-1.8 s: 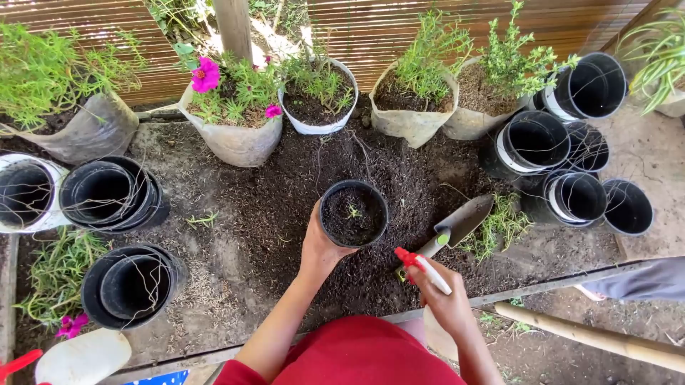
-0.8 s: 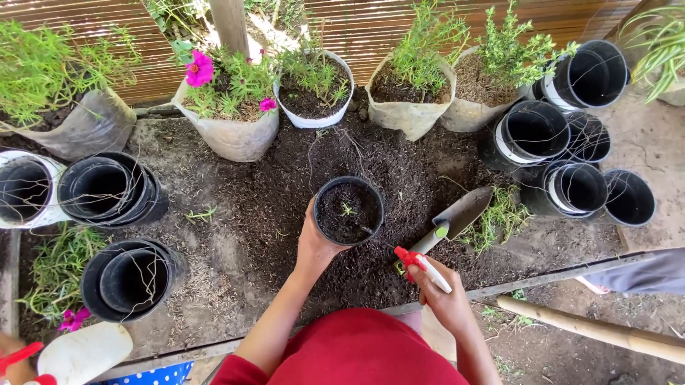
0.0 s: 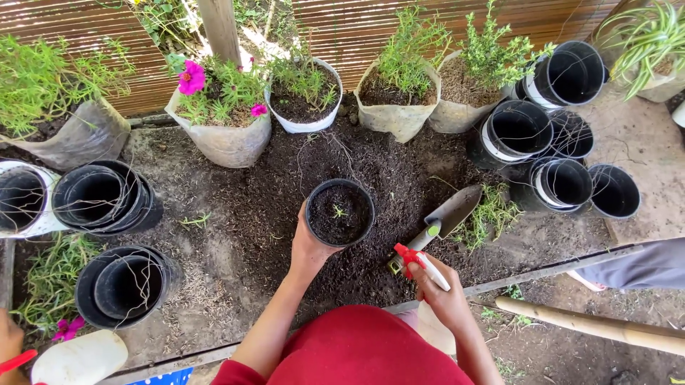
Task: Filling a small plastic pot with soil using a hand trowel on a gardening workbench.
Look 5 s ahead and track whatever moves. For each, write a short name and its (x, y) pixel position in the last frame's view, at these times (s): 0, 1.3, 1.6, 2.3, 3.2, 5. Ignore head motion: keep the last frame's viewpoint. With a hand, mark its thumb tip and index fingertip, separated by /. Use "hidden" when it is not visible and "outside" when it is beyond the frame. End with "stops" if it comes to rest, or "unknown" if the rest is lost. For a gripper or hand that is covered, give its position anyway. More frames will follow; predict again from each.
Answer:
black pot with seedling: (339, 213) (339, 213) (337, 214) (338, 221) (347, 220) (362, 198)
white spray bottle with red trigger: (431, 301) (514, 215) (556, 232) (550, 229) (550, 229) hidden
left hand: (353, 245)/(308, 197) (352, 245)/(311, 196) (352, 243)/(312, 196) (340, 263)/(300, 202) (347, 251)/(318, 212) (314, 193)/(328, 186)
right hand: (413, 266)/(402, 264) (565, 200)/(574, 193) (598, 211)/(613, 207) (536, 229)/(571, 231) (369, 203)/(363, 193) (390, 188)/(388, 173)

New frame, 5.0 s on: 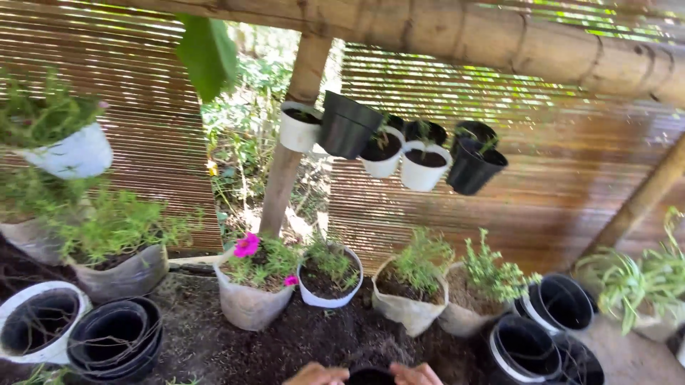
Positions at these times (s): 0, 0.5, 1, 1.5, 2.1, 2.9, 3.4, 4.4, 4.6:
black pot with seedling: (370, 378) (307, 171) (304, 120) (330, 118) (284, 142) (283, 140) (277, 138) (276, 145) (276, 145)
left hand: (327, 362)/(341, 356) (272, 124)/(271, 99) (277, 65)/(280, 54) (299, 55)/(302, 51) (274, 91)/(275, 92) (255, 89)/(270, 93) (223, 117)/(248, 116) outside outside
right hand: (398, 372)/(397, 355) (339, 137)/(345, 109) (341, 85)/(335, 59) (365, 77)/(360, 51) (322, 110)/(323, 88) (336, 191)/(323, 165) (434, 364)/(419, 329) outside outside

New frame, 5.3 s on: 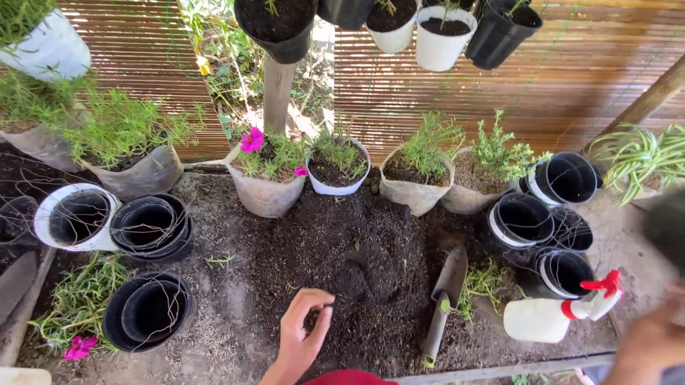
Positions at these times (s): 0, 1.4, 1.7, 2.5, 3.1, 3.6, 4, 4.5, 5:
hand trowel with gray and green handle: (446, 298) (446, 291) (445, 291) (431, 305) (419, 317) (408, 338) (407, 293) (377, 295) (436, 295)
black plastic pot with wire hanger: (668, 230) (305, 294) (297, 292) (294, 292) (293, 291) (280, 289) (275, 289) (271, 292) (335, 294)
left hand: (332, 307)/(337, 299) (332, 336)/(299, 287) (327, 339)/(296, 289) (325, 337)/(295, 291) (325, 336)/(297, 292) (314, 335)/(287, 293) (309, 334)/(283, 293) (310, 337)/(285, 296) (345, 327)/(310, 282)
right hand: (636, 278)/(633, 284) (429, 320)/(446, 297) (435, 323)/(449, 295) (444, 351)/(437, 312) (415, 352)/(425, 322) (424, 371)/(421, 346) (421, 319)/(415, 303) (392, 316)/(384, 298) (448, 335)/(451, 310)

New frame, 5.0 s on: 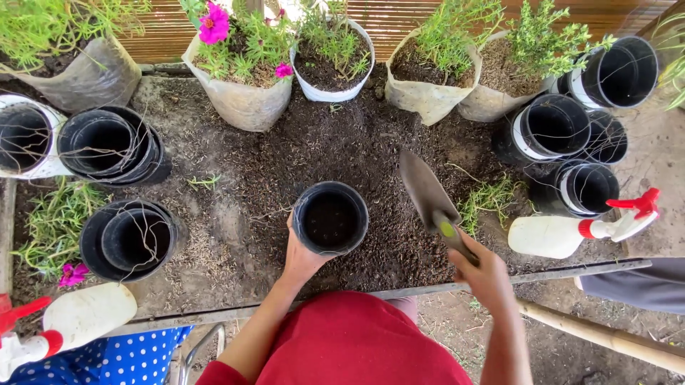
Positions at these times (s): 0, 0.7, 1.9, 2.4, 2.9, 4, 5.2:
hand trowel with gray and green handle: (440, 217) (420, 216) (398, 224) (418, 231) (434, 224) (371, 215) (400, 218)
left hand: (342, 252)/(301, 207) (346, 246)/(309, 200) (337, 231)/(316, 199) (339, 238)/(316, 197) (344, 241)/(313, 193) (345, 243)/(327, 198) (348, 243)/(315, 197)
right hand: (449, 258)/(455, 233) (435, 239)/(432, 224) (438, 253)/(417, 217) (431, 260)/(431, 243) (453, 256)/(448, 235) (417, 250)/(383, 214) (420, 242)/(414, 228)

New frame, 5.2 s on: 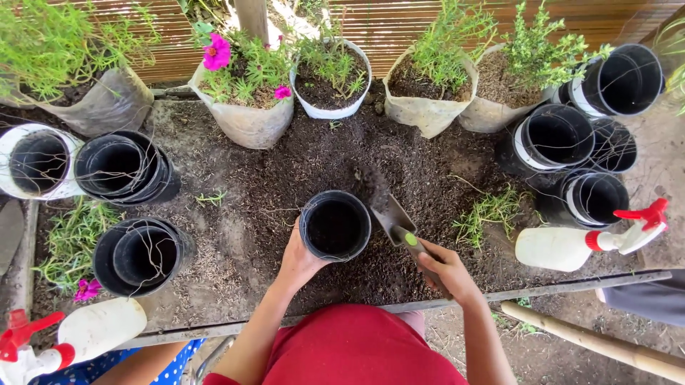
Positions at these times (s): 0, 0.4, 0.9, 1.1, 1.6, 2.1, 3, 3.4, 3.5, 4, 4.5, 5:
hand trowel with gray and green handle: (401, 231) (436, 232) (361, 236) (365, 229) (356, 231) (376, 252) (378, 244) (358, 248) (370, 248) (376, 245) (368, 246) (366, 246)
left hand: (348, 258)/(315, 213) (349, 255)/(316, 206) (350, 248)/(327, 205) (349, 246)/(329, 205) (344, 242)/(323, 213) (341, 255)/(313, 210) (339, 252)/(324, 220) (344, 241)/(337, 219) (335, 241)/(330, 222) (327, 239)/(325, 228) (338, 242)/(327, 220) (338, 235)/(340, 231)
right hand: (422, 256)/(416, 242) (465, 267)/(458, 239) (395, 253)/(378, 237) (393, 245)/(373, 231) (379, 259)/(381, 232) (382, 263)/(386, 259) (380, 261)/(378, 261) (366, 260)/(361, 258) (379, 266)/(376, 263) (383, 253)/(379, 254) (376, 253)/(369, 250) (376, 256)/(371, 251)

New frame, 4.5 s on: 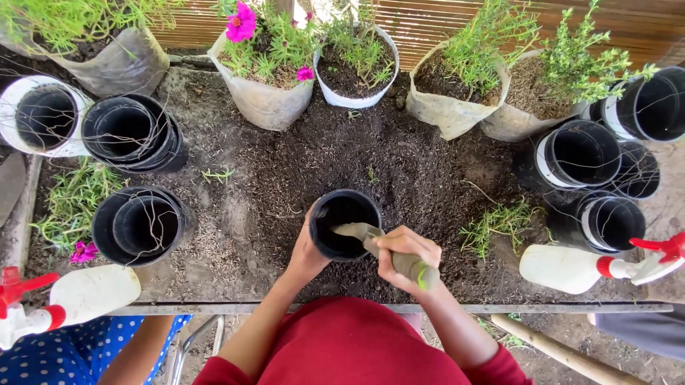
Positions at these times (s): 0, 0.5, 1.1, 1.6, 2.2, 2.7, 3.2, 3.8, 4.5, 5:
hand trowel with gray and green handle: (379, 244) (376, 243) (395, 236) (482, 239) (439, 216) (446, 234) (394, 249) (382, 250) (383, 236) (383, 244)
left hand: (345, 235)/(336, 210) (346, 227)/(348, 223) (352, 243)/(337, 210) (354, 243)/(343, 211) (356, 246)/(346, 215) (357, 243)/(345, 214) (349, 243)/(336, 212) (350, 242)/(340, 216) (348, 241)/(340, 223) (349, 241)/(345, 223)
right hand: (386, 252)/(379, 248) (385, 254)/(381, 249) (401, 255)/(398, 254) (530, 261)/(529, 273) (477, 231)/(473, 234) (509, 240)/(501, 244) (401, 251)/(400, 255) (373, 246)/(374, 250) (382, 247)/(385, 251) (386, 253)/(385, 255)

